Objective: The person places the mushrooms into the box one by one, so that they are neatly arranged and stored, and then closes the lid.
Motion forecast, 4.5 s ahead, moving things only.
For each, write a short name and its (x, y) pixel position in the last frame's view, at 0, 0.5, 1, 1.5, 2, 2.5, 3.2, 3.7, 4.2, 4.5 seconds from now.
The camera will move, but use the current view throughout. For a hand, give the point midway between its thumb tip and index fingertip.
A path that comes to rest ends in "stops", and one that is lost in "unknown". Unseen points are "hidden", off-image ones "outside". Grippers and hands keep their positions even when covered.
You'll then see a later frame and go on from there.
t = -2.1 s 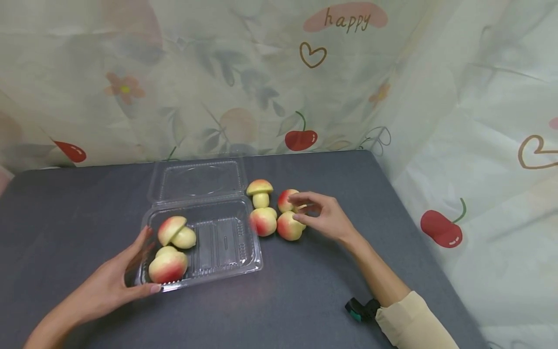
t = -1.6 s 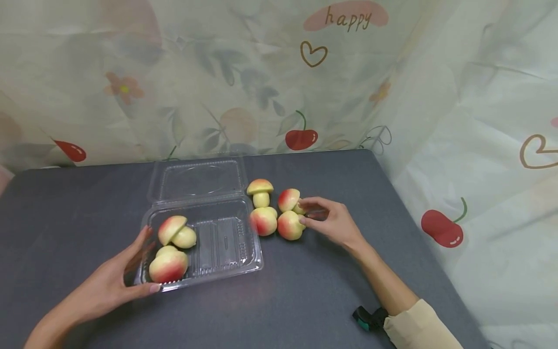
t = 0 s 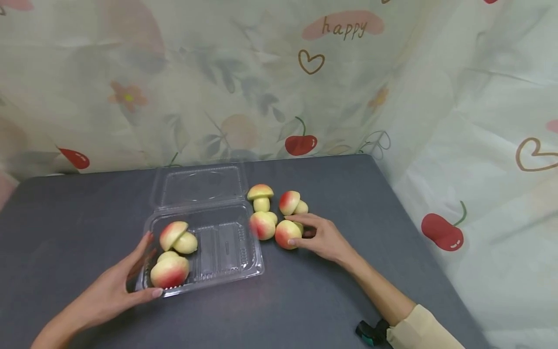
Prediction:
red and yellow toy mushroom: (289, 234) (290, 235) (292, 234) (288, 232) (277, 229) (262, 228) (243, 231) (229, 239) (217, 243) (210, 248)
right hand: (287, 229) (289, 230) (292, 230) (289, 227) (279, 225) (266, 223) (245, 226) (233, 233) (222, 238) (213, 242)

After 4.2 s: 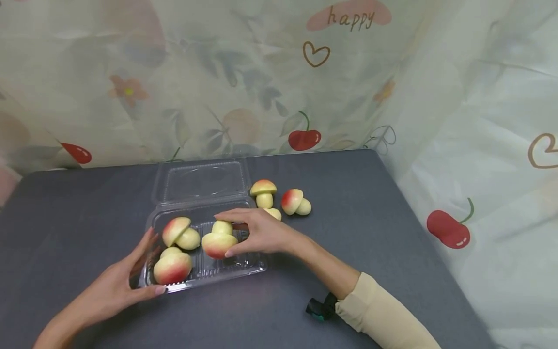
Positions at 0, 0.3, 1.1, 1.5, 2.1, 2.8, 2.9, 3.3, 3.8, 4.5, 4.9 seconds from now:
red and yellow toy mushroom: (220, 240) (213, 245) (207, 254) (208, 259) stops
right hand: (224, 234) (216, 238) (211, 247) (212, 255) (212, 247) (220, 227) (224, 224) (240, 212) (262, 204) (281, 199) (285, 200)

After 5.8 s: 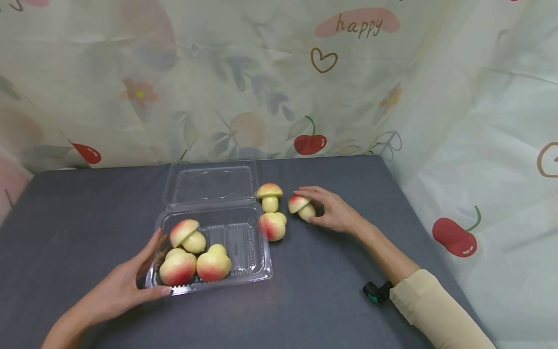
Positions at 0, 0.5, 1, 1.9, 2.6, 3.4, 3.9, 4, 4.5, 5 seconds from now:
red and yellow toy mushroom: (302, 207) (302, 205) (303, 203) (300, 193) (285, 194) (264, 195) (253, 201) (251, 203) (241, 210) (232, 217)
right hand: (300, 206) (301, 205) (302, 203) (300, 194) (286, 195) (265, 197) (256, 202) (254, 203) (245, 210) (236, 217)

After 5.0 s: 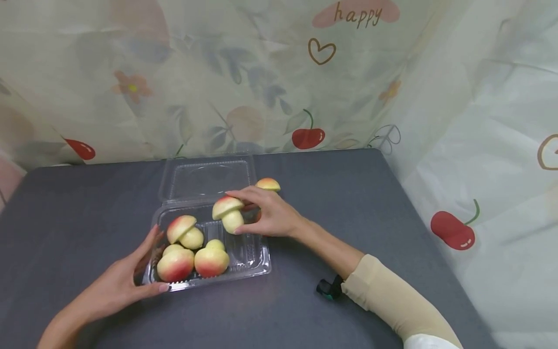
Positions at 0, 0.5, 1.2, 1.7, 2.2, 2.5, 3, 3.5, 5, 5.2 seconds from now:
red and yellow toy mushroom: (229, 213) (223, 218) (221, 221) (218, 225) (218, 226) (222, 231) stops
right hand: (233, 213) (227, 218) (223, 220) (222, 223) (223, 224) (224, 222) (227, 219) (236, 212) (276, 209) (279, 211)

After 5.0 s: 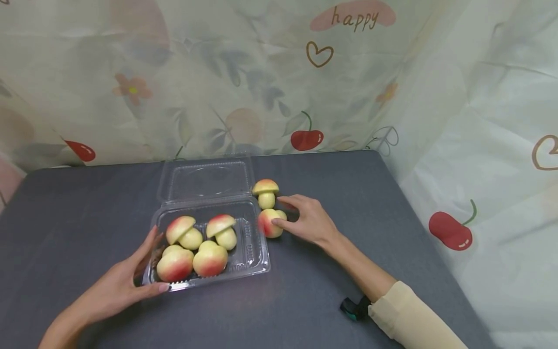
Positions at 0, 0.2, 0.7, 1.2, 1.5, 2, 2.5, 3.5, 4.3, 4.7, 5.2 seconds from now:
red and yellow toy mushroom: (272, 223) (272, 223) (272, 223) (273, 223) (275, 219) (277, 217) (276, 216) (256, 226) (245, 242) (243, 248) (242, 251)
right hand: (275, 210) (277, 212) (275, 217) (274, 218) (277, 214) (280, 213) (279, 212) (260, 223) (249, 237) (246, 241) (245, 244)

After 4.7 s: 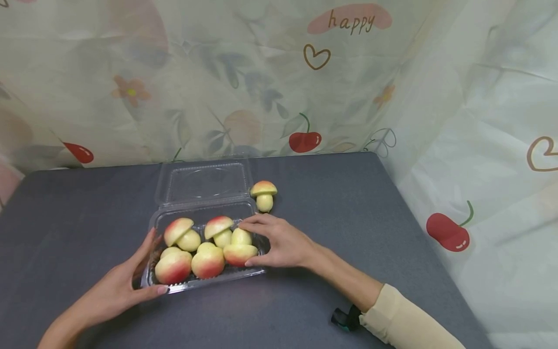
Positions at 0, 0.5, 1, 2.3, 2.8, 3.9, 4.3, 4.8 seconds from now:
right hand: (244, 243) (243, 245) (243, 245) (260, 214) (265, 199) (264, 193) stops

